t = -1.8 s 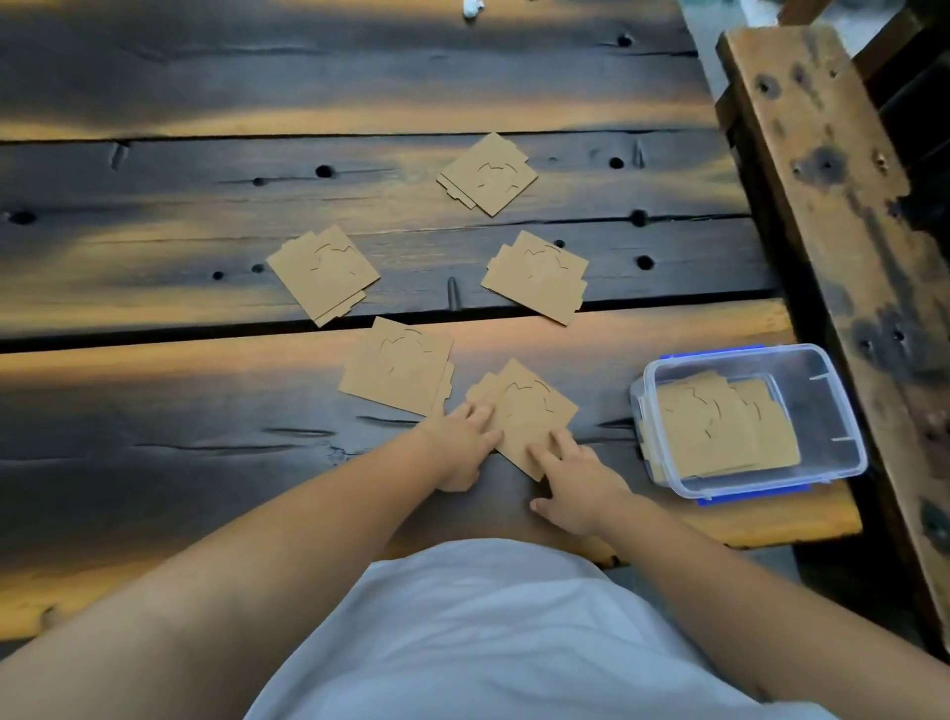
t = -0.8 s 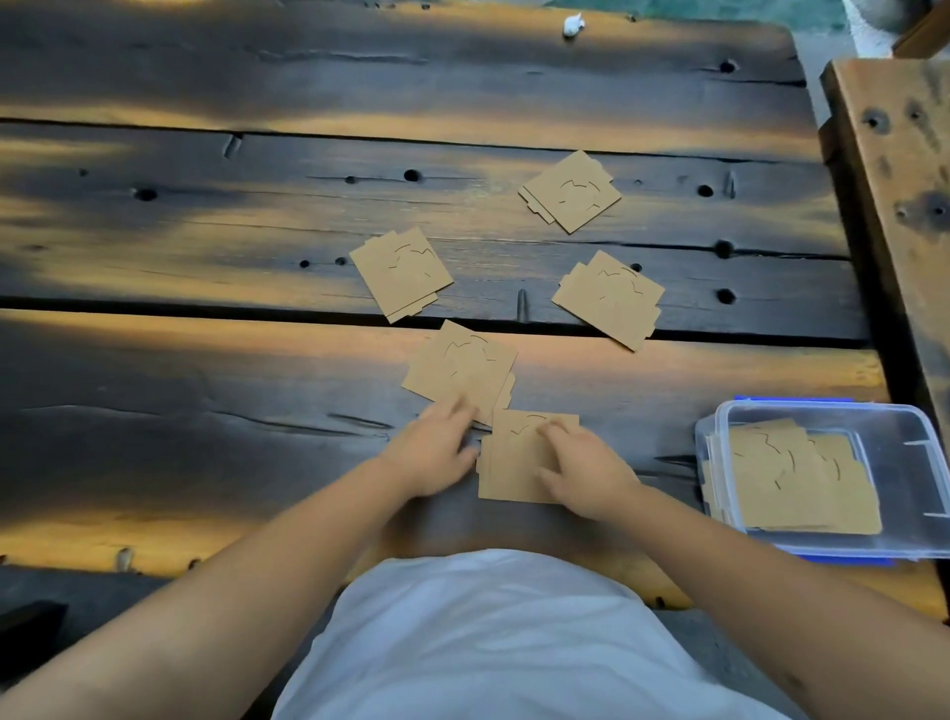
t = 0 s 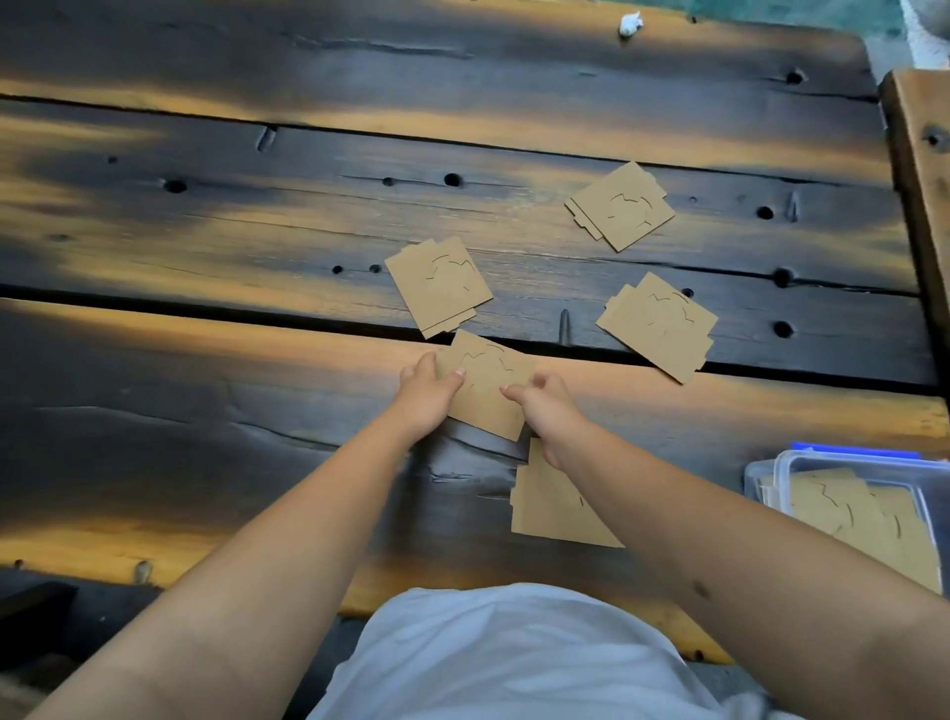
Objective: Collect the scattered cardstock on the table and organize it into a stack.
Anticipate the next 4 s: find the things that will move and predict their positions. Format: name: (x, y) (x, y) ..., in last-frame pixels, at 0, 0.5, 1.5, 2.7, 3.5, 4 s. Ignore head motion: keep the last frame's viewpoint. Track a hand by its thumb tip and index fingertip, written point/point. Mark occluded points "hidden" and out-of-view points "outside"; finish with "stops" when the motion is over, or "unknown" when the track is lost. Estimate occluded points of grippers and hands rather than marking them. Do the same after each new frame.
brown cardstock piece: (561, 502) (561, 502) (582, 499) hidden hidden hidden
brown cardstock piece: (484, 383) (531, 411) (583, 489) (637, 380) (668, 329) (628, 353)
left hand: (460, 368)/(431, 351) (494, 411)/(468, 388) (551, 489)/(533, 486) (584, 350)/(593, 346) (636, 313)/(627, 296) (588, 340)/(586, 318)
right hand: (501, 383)/(527, 374) (569, 408)/(588, 390) (619, 499)/(627, 490) (674, 404)/(675, 397) (689, 364)/(698, 355) (658, 369)/(663, 359)

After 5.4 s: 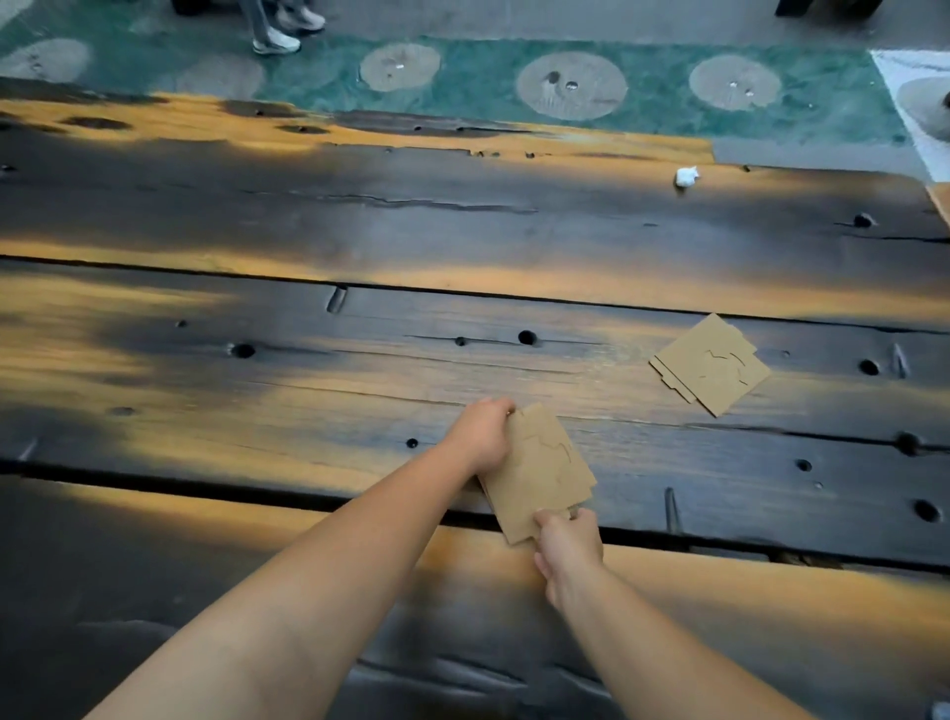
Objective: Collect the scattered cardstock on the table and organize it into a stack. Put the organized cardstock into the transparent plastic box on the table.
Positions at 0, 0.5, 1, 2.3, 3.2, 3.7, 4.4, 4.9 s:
brown cardstock piece: (534, 471) (526, 482) (594, 534) (725, 389) (710, 425) (711, 610) outside outside
brown cardstock piece: (711, 364) (711, 364) (711, 364) (711, 364) (716, 388) hidden hidden hidden
left hand: (499, 431)/(512, 406) (497, 454)/(491, 427) (561, 520)/(542, 488) (711, 380)/(689, 364) (696, 397)/(669, 373) (684, 599)/(662, 511) outside/(648, 704) outside/(652, 719)
right hand: (536, 509)/(551, 509) (539, 514)/(559, 510) (629, 570)/(642, 526) (763, 381)/(758, 363) (732, 427)/(760, 392) (733, 619)/(777, 521) outside outside

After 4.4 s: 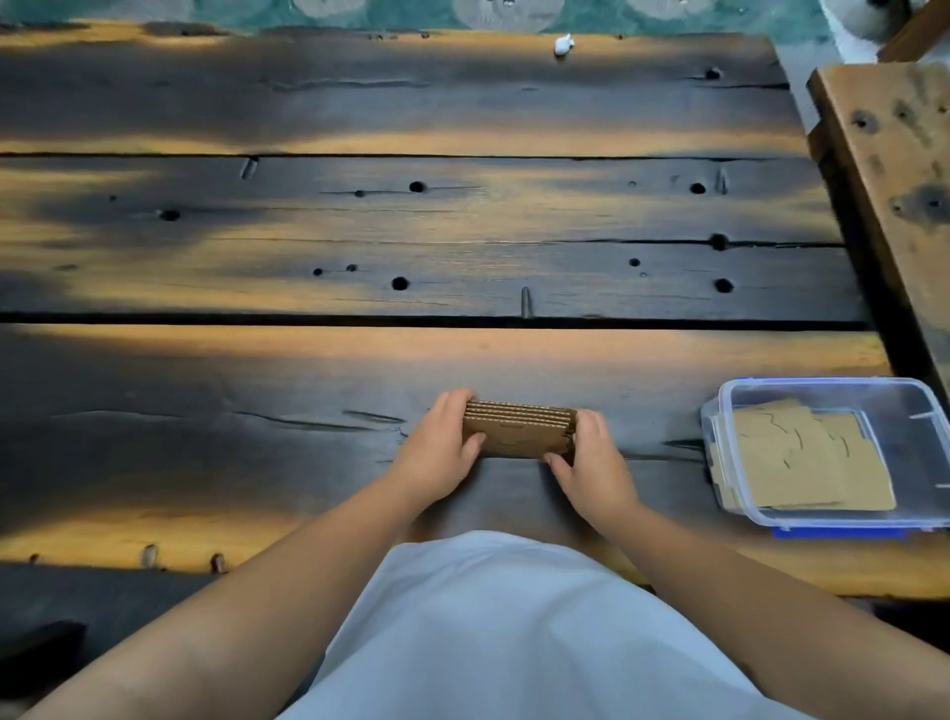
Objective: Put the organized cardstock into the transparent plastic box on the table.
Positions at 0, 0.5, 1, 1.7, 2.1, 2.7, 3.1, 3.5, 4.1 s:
brown cardstock piece: (518, 434) (519, 437) (523, 442) (528, 456) stops
left hand: (483, 430)/(476, 398) (493, 411)/(479, 408) (489, 408)/(478, 403) (488, 416)/(479, 401) (490, 418)/(480, 393) (488, 418)/(499, 417) (488, 417)/(476, 389) (491, 415)/(497, 424) (502, 482)/(487, 450)
right hand: (547, 452)/(560, 421) (566, 443)/(558, 404) (563, 441)/(562, 428) (606, 387)/(603, 407) (506, 388)/(510, 386) (566, 439)/(547, 429) (544, 395)/(528, 379) (503, 410)/(512, 373) (558, 468)/(560, 457)

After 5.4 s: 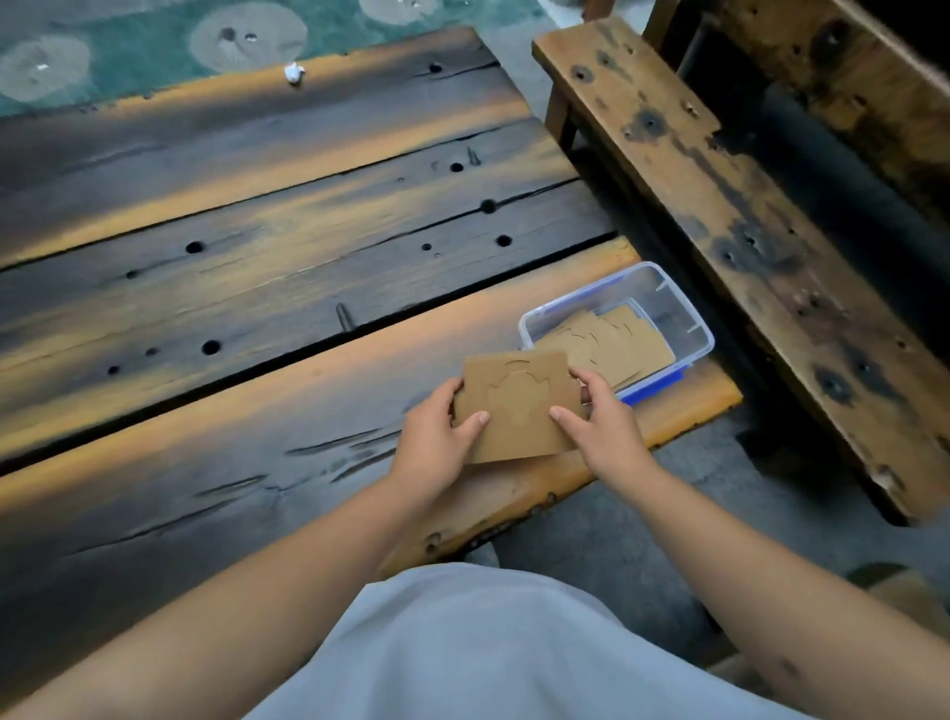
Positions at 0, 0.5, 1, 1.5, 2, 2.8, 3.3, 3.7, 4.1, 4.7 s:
brown cardstock piece: (518, 405) (575, 397) (628, 342) (602, 335) (603, 350) (610, 349) (609, 348) (606, 347) (614, 354) (612, 372)
clear plastic box with blue latches: (616, 334) (616, 334) (616, 334) (616, 334) (616, 334) (618, 336) (618, 334) (617, 337) (621, 334) (630, 353)
left hand: (482, 409)/(466, 374) (536, 399)/(529, 367) (607, 351)/(588, 324) (596, 344)/(566, 326) (598, 352)/(563, 347) (595, 348)/(560, 339) (595, 351)/(557, 338) (589, 345)/(551, 335) (593, 336)/(556, 318) (599, 347)/(564, 332)
right hand: (552, 407)/(568, 367) (611, 397)/(626, 361) (657, 335)/(656, 306) (622, 326)/(617, 300) (620, 343)/(622, 326) (626, 347)/(629, 322) (621, 342)/(633, 314) (621, 332)/(626, 310) (620, 330)/(623, 317) (625, 348)/(637, 316)

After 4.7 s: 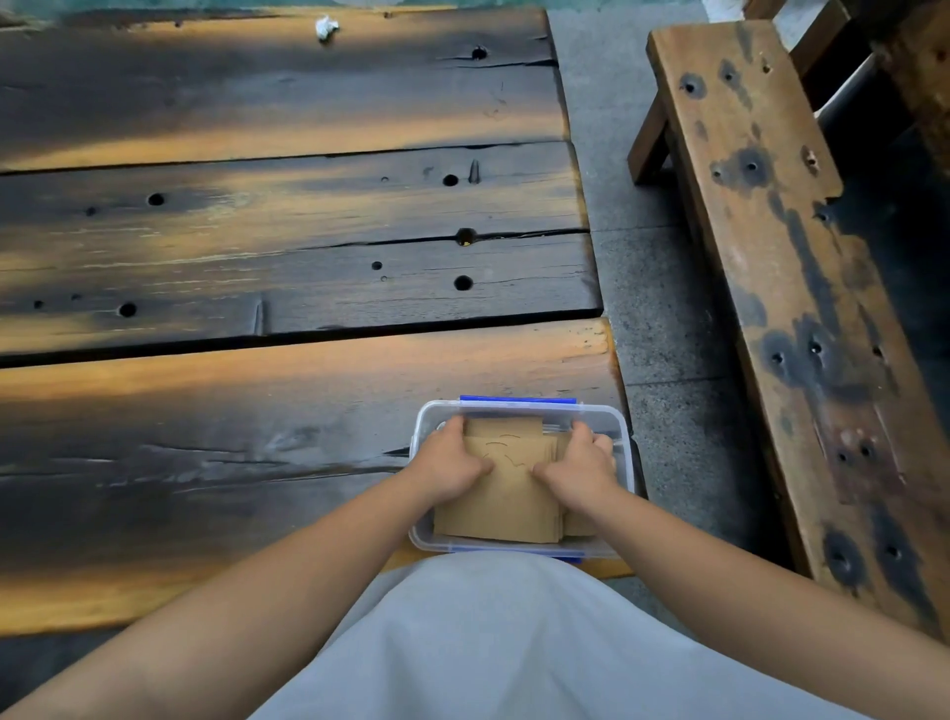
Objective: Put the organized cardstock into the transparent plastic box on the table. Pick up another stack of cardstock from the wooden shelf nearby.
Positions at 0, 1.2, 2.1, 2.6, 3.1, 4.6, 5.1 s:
brown cardstock piece: (502, 487) (491, 500) (504, 495) (525, 480) (547, 482) (552, 514) (552, 514)
small pile of brown cardstock: (512, 430) (532, 449) (538, 443) (561, 431) hidden hidden hidden
left hand: (491, 456)/(471, 418) (477, 491)/(466, 469) (495, 480)/(494, 451) (513, 468)/(484, 412) (527, 457)/(519, 436) (512, 618)/(569, 513) outside
right hand: (528, 464)/(570, 426) (604, 450)/(579, 444) (593, 453)/(571, 431) (576, 466)/(600, 422) (581, 455)/(604, 431) (521, 667)/(644, 634) outside

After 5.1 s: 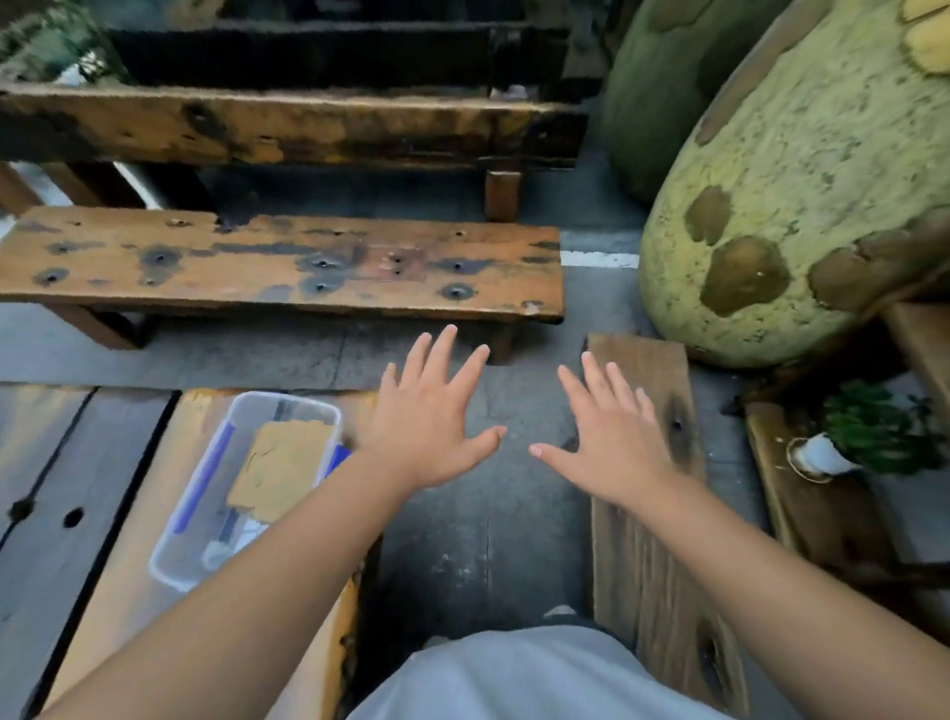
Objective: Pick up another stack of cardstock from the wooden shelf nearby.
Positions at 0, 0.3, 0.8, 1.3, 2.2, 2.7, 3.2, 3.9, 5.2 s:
left hand: (502, 426)/(480, 346) (702, 421)/(697, 336) outside outside unknown
right hand: (532, 444)/(563, 363) (703, 429)/(759, 360) outside outside unknown

